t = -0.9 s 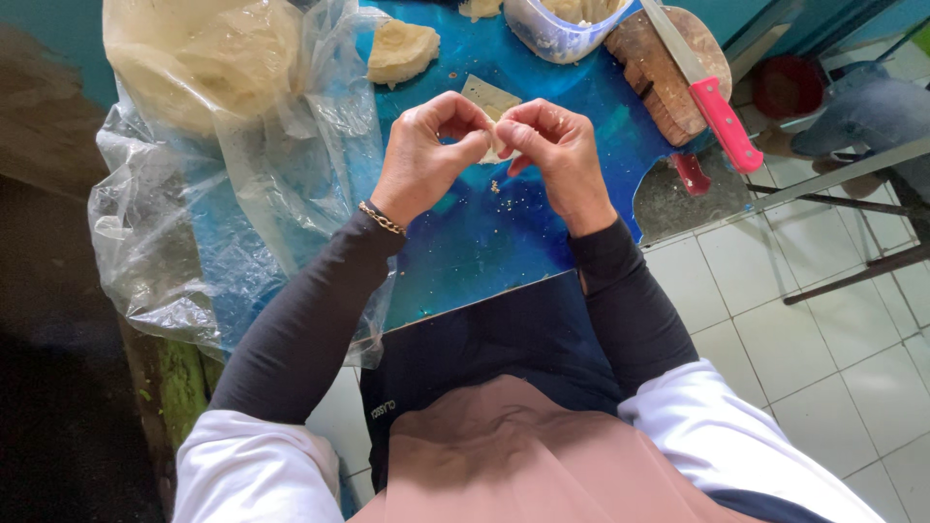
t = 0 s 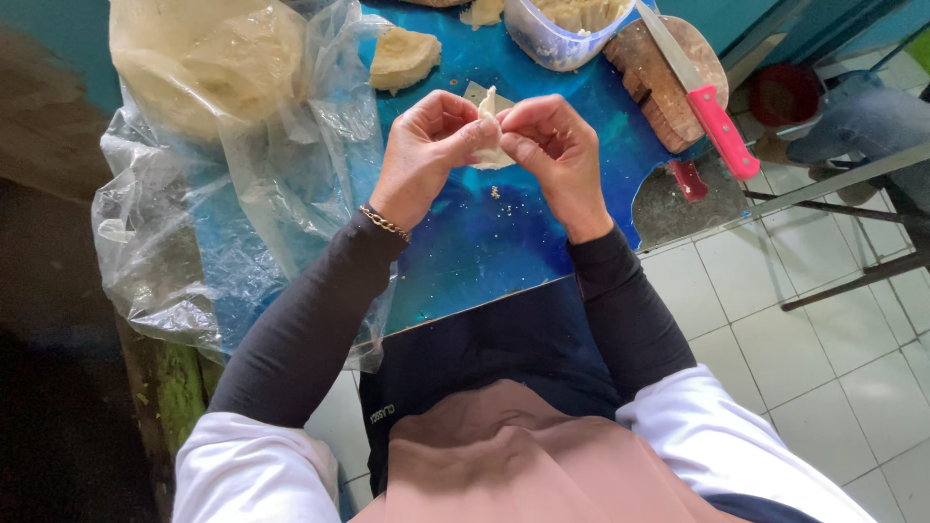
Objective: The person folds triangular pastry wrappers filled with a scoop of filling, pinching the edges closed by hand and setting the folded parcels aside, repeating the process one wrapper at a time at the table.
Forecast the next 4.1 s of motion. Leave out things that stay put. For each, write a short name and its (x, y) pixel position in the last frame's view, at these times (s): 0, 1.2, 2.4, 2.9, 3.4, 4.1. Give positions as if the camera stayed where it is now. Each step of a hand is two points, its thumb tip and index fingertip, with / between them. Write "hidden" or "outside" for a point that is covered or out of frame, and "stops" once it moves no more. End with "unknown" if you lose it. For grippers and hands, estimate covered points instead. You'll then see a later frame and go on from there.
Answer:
left hand: (487, 123)/(481, 122) (488, 131)/(484, 127) (485, 128)/(484, 121) (494, 131)/(486, 127) (494, 132)/(485, 126) (508, 139)/(498, 117)
right hand: (511, 134)/(513, 122) (505, 132)/(501, 128) (521, 121)/(525, 116) (502, 136)/(507, 127) (494, 147)/(502, 122) (504, 139)/(505, 129)

